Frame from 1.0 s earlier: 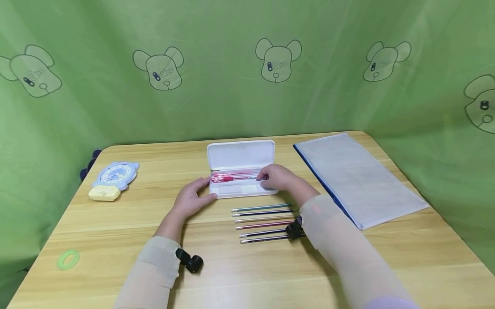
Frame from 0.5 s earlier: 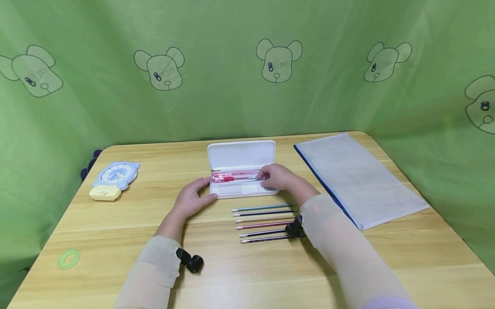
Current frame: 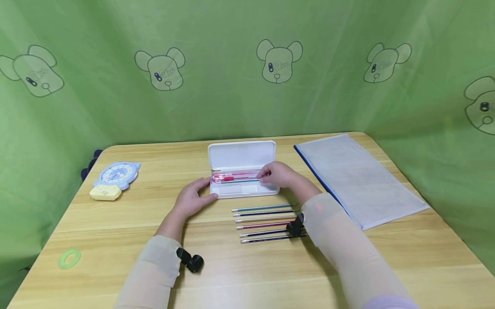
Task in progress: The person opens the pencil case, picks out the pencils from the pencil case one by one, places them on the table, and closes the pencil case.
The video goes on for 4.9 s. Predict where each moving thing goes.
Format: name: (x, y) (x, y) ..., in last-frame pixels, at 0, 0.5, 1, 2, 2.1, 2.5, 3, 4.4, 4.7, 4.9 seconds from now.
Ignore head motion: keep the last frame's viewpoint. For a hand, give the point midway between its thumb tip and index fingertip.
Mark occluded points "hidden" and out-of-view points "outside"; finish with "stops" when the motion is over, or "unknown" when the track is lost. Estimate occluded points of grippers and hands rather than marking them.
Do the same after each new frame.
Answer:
teal striped pencil: (244, 180) (247, 177) (266, 178) (278, 239) (278, 242) stops
right hand: (272, 179) (277, 175) (297, 179) (310, 235) (309, 237) (310, 242) (310, 242) (288, 147) stops

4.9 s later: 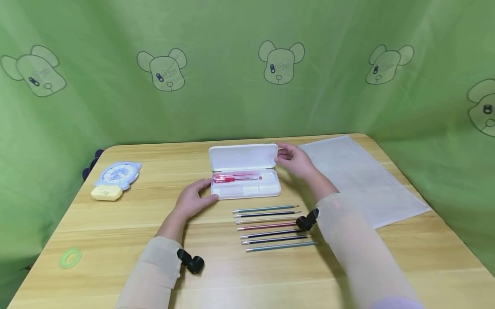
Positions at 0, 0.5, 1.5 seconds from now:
right hand: (288, 152) (292, 170) (290, 183)

